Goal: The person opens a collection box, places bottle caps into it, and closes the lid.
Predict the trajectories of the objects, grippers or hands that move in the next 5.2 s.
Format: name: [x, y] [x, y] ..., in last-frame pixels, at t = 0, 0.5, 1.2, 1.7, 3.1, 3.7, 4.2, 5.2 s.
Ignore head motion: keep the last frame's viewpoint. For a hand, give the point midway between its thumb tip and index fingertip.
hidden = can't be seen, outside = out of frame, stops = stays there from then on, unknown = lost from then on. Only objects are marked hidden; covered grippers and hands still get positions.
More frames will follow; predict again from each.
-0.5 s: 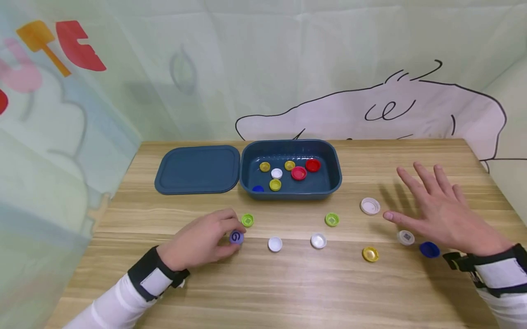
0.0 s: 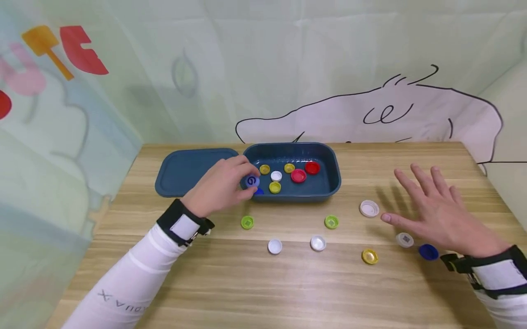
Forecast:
purple-blue bottle cap with logo: [251, 181] [261, 176] [264, 181] stops
dark blue bottle cap: [428, 252] [428, 252] [428, 252] [428, 252] [363, 169] [318, 172] [310, 184] [310, 184]
left hand: [264, 185] [272, 177] [260, 170] [222, 183] unknown

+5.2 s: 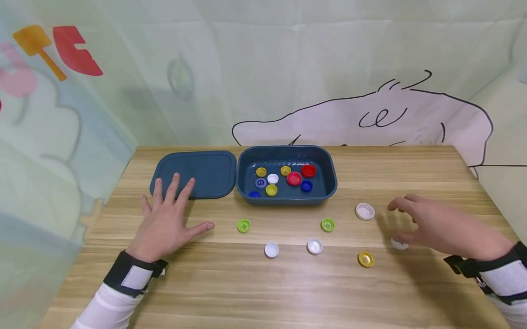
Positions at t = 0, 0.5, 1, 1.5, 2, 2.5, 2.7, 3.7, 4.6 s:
white bottle cap with QR code: [399, 244] [400, 241] [396, 221] [358, 180] [306, 171] [285, 181] [284, 188] stops
right hand: [393, 225] [398, 243] [396, 226] [359, 186] [307, 177] [288, 182] [291, 181] [366, 186] [366, 214]

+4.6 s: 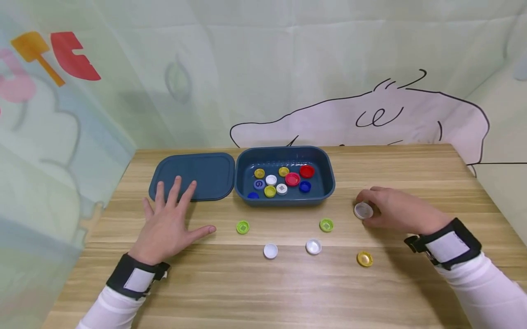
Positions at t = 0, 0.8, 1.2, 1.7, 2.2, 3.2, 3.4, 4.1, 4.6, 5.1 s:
large white bottle cap: [363, 210] [351, 184] [311, 177] [295, 191] stops
green bottle cap: [243, 227] [243, 227] [243, 227] [243, 227] [243, 227] [243, 227] [242, 227] [238, 225] [241, 186] [265, 157]
right hand: [364, 214] [352, 189] [314, 182] [300, 185] [317, 181] [378, 189] [379, 193] unknown

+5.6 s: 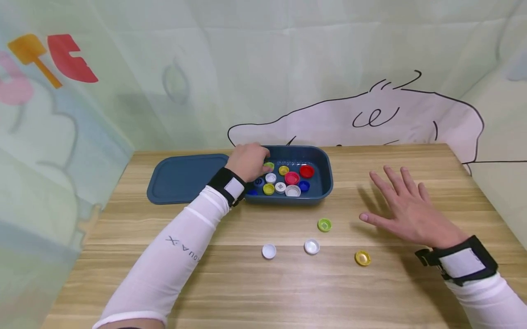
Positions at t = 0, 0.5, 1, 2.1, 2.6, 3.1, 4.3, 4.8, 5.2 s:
white bottle cap: [268, 251] [268, 251] [268, 251] [265, 215] [272, 155] [284, 163] [280, 174] stops
left hand: [276, 164] [273, 161] [273, 206] [274, 219] [284, 160] [292, 167] [276, 162] [225, 186] [212, 204]

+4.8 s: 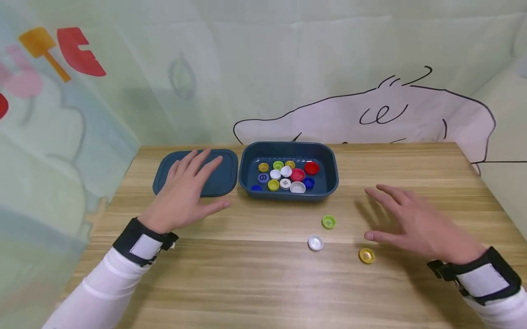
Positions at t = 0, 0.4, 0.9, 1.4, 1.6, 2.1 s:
golden yellow bottle cap: [367, 255] [367, 255] [366, 252] [369, 210] [358, 185] [316, 149]
left hand: [231, 181] [218, 200] [217, 209] [216, 211] stops
right hand: [373, 213] [364, 250] [363, 256] [367, 216] [356, 192] [317, 157]

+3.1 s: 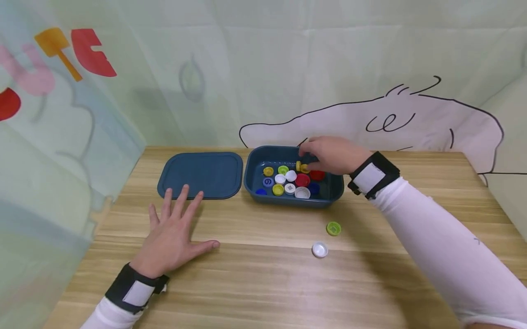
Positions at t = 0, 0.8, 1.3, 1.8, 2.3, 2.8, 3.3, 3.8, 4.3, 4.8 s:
green bottle cap: [333, 228] [333, 228] [334, 229] [339, 212] [329, 176] [325, 182] stops
right hand: [309, 166] [341, 221] [334, 235] [340, 220] [331, 182] [326, 179] [341, 178] [371, 191] [384, 200] [387, 205]

